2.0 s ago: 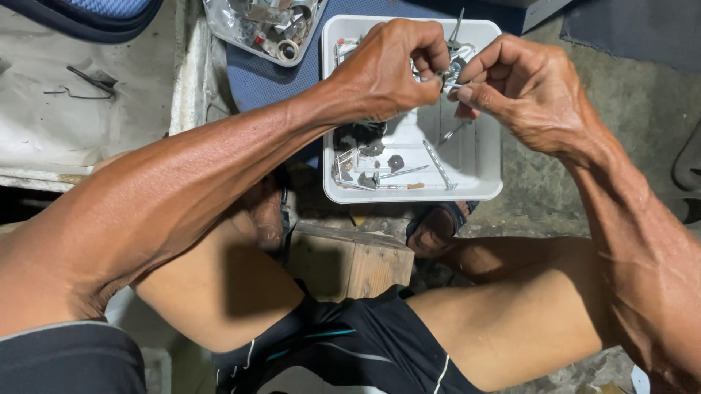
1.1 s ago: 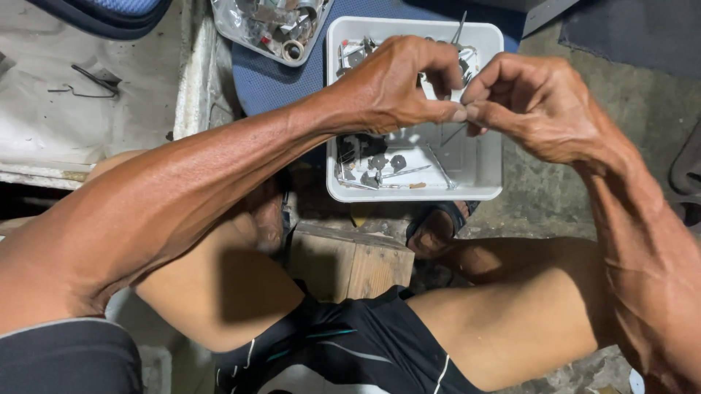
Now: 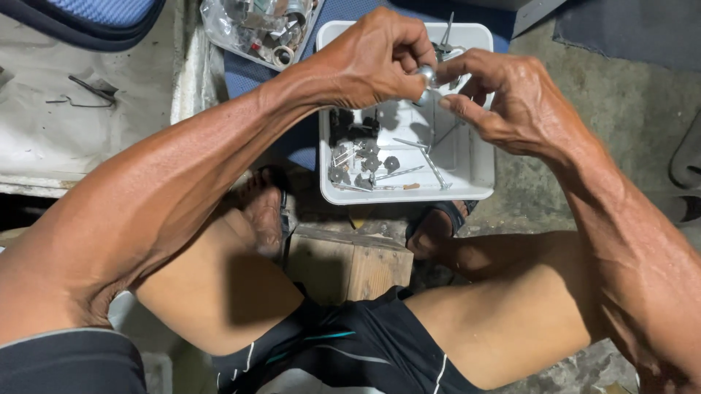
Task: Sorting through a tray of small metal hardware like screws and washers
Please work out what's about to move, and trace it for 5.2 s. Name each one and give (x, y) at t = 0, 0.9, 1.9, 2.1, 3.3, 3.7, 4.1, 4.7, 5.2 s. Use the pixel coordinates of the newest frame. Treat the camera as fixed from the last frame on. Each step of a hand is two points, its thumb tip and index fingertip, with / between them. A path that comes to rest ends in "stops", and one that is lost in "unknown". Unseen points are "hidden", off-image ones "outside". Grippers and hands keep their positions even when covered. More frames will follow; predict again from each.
silver roofing nail: (425, 79) (436, 71) (401, 123) hidden hidden hidden hidden hidden hidden
silver roofing nail: hidden hidden hidden hidden (426, 66) (442, 75) hidden hidden hidden
silver roofing nail: hidden hidden hidden hidden hidden hidden hidden (439, 78) (444, 63)
left hand: (417, 84)/(425, 79) (429, 71)/(436, 70) (347, 76)/(361, 81) (361, 71)/(370, 79) (422, 71)/(410, 72) (411, 97)/(400, 83) (346, 47)/(349, 75) (442, 85)/(434, 72) (432, 63)/(424, 58)
right hand: (445, 99)/(436, 77) (451, 73)/(457, 83) (415, 126)/(399, 119) (412, 130)/(398, 130) (440, 72)/(449, 70) (460, 71)/(468, 73) (452, 111)/(450, 101) (440, 84)/(439, 86) (464, 65)/(469, 71)

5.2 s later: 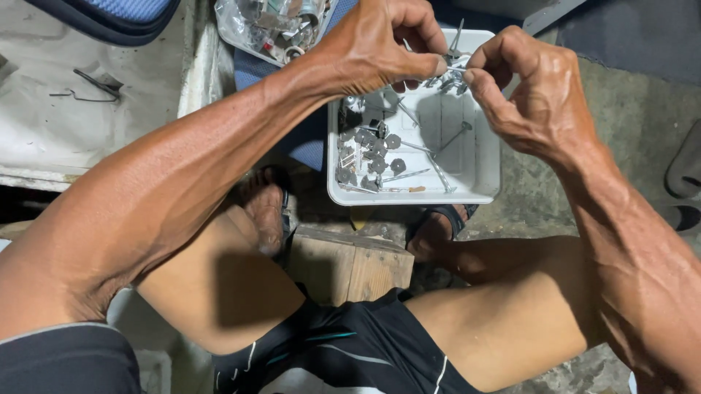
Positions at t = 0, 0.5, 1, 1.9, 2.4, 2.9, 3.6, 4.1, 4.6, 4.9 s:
silver roofing nail: (456, 68) (476, 69) hidden hidden hidden hidden hidden hidden hidden hidden
silver roofing nail: hidden hidden (423, 56) (454, 66) (467, 67) (455, 63) (440, 74) (436, 73) hidden hidden
left hand: (445, 67)/(437, 62) (453, 65)/(443, 66) (410, 61)/(400, 60) (444, 84)/(442, 88) (463, 64)/(461, 64) (444, 65)/(449, 59) (457, 59)/(440, 66) (448, 57)/(428, 55) (423, 71)/(402, 71) (371, 75)/(387, 58)
right hand: (474, 70)/(480, 76) (478, 77)/(480, 69) (434, 137)/(442, 106) (468, 85)/(463, 67) (467, 82)/(467, 78) (483, 82)/(479, 77) (443, 80)/(458, 63) (431, 90)/(449, 45) (433, 129)/(435, 124) (444, 113)/(450, 113)

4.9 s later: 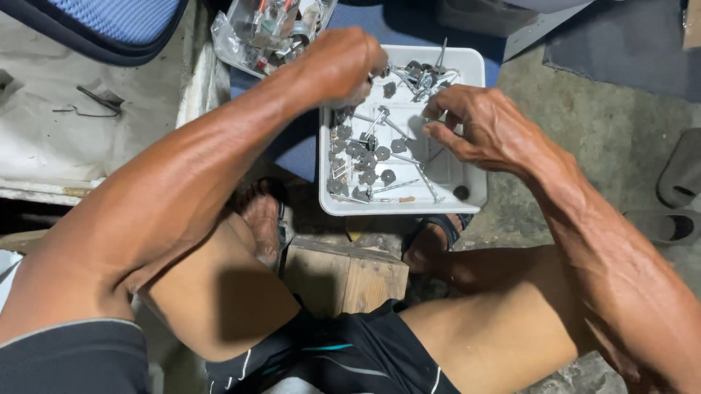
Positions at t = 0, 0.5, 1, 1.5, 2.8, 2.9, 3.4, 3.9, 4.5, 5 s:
silver roofing nail: hidden (422, 95) (428, 80) (413, 73) hidden hidden hidden hidden hidden hidden
silver roofing nail: hidden hidden hidden hidden (425, 112) (433, 111) (433, 91) (432, 75) (445, 100) hidden
left hand: (362, 88)/(377, 72) (410, 106)/(405, 102) (414, 79)/(411, 68) (402, 67)/(401, 69) (402, 103)/(409, 92) (414, 99)/(409, 106) (398, 91)/(396, 101) (419, 80)/(412, 80) (391, 94)/(389, 97) (329, 83)/(354, 86)
right hand: (431, 124)/(437, 124) (426, 100)/(417, 85) (435, 89)/(431, 81) (423, 75)/(432, 47) (439, 113)/(437, 110) (442, 106)/(440, 106) (447, 96)/(452, 85) (440, 79)/(450, 76) (463, 104)/(466, 90) (452, 106)/(450, 91)

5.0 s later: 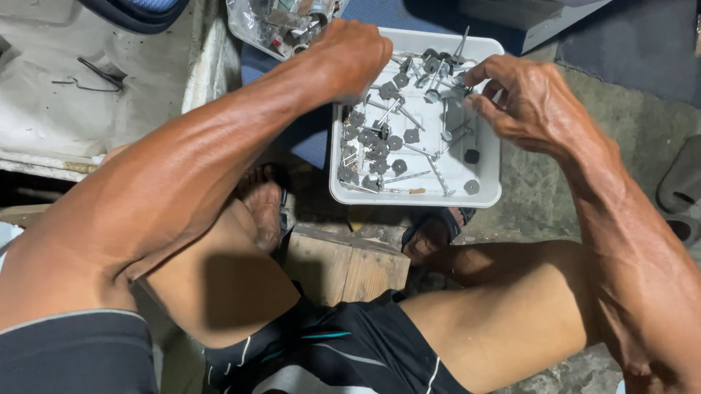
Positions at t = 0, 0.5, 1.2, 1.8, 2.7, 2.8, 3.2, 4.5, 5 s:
silver roofing nail: hidden (437, 84) (451, 65) hidden hidden hidden hidden hidden hidden
left hand: (343, 69)/(368, 73) (425, 76)/(441, 78) (445, 64)/(438, 63) (394, 79)/(388, 75) (426, 75)/(424, 82) (425, 75)/(424, 83) (433, 84)/(424, 93) (399, 76)/(396, 75) (401, 74)/(395, 62)
right hand: (470, 99)/(468, 83) (449, 96)/(452, 98) (461, 71)/(467, 79) (452, 100)/(459, 86) (463, 89)/(466, 84) (466, 81)/(469, 75) (445, 93)/(455, 83) (454, 86)/(452, 55) (454, 71)/(455, 57)

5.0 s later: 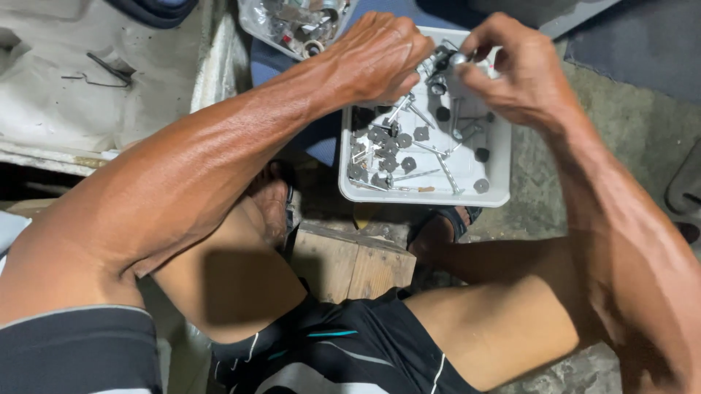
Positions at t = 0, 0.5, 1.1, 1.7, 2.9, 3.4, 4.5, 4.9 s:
silver roofing nail: (460, 60) (482, 54) (466, 84) (457, 97) hidden hidden hidden hidden
silver roofing nail: hidden hidden hidden hidden (482, 82) (499, 62) (471, 61) (476, 87)
left hand: (410, 71)/(405, 59) (452, 68)/(444, 68) (458, 89)/(460, 57) (446, 99)/(457, 96) (454, 291)/(448, 279) (474, 71)/(463, 52) (470, 69)/(454, 73) (452, 93)/(436, 86)
right hand: (465, 68)/(467, 54) (486, 60)/(495, 48) (466, 81)/(477, 83) (460, 100)/(472, 92) (489, 90)/(484, 69) (512, 62)/(512, 48) (492, 64)/(495, 64) (492, 90)/(488, 87)

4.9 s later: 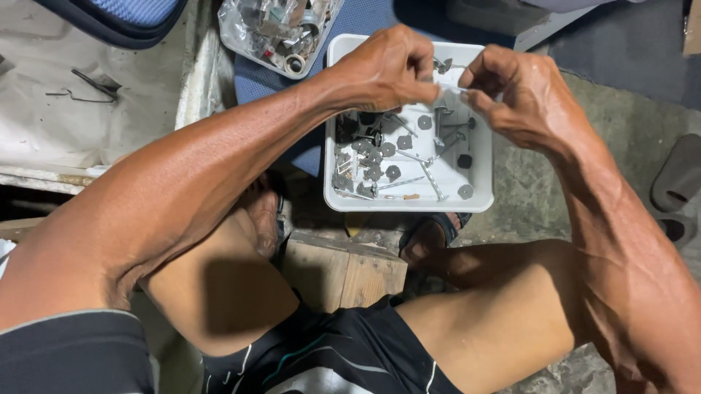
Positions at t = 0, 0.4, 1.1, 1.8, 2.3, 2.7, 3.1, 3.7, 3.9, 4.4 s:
silver roofing nail: hidden hidden (450, 75) (442, 96) hidden hidden hidden hidden hidden hidden
silver roofing nail: hidden hidden hidden hidden hidden hidden (438, 74) (446, 74) (444, 85) (437, 91)
left hand: (433, 99)/(416, 93) (403, 63)/(394, 69) (421, 82)/(408, 88) (439, 107)/(442, 99) (404, 68)/(392, 64) (390, 65)/(385, 58) (423, 77)/(408, 82) (446, 99)/(430, 77) (435, 92)/(420, 88) (448, 97)/(441, 92)
right hand: (471, 95)/(467, 92) (417, 101)/(432, 94) (467, 74)/(465, 66) (446, 97)/(451, 108) (448, 90)/(450, 86) (422, 97)/(416, 86) (448, 77)/(454, 68) (446, 75)/(460, 77) (447, 81)/(457, 70) (449, 86)/(466, 76)

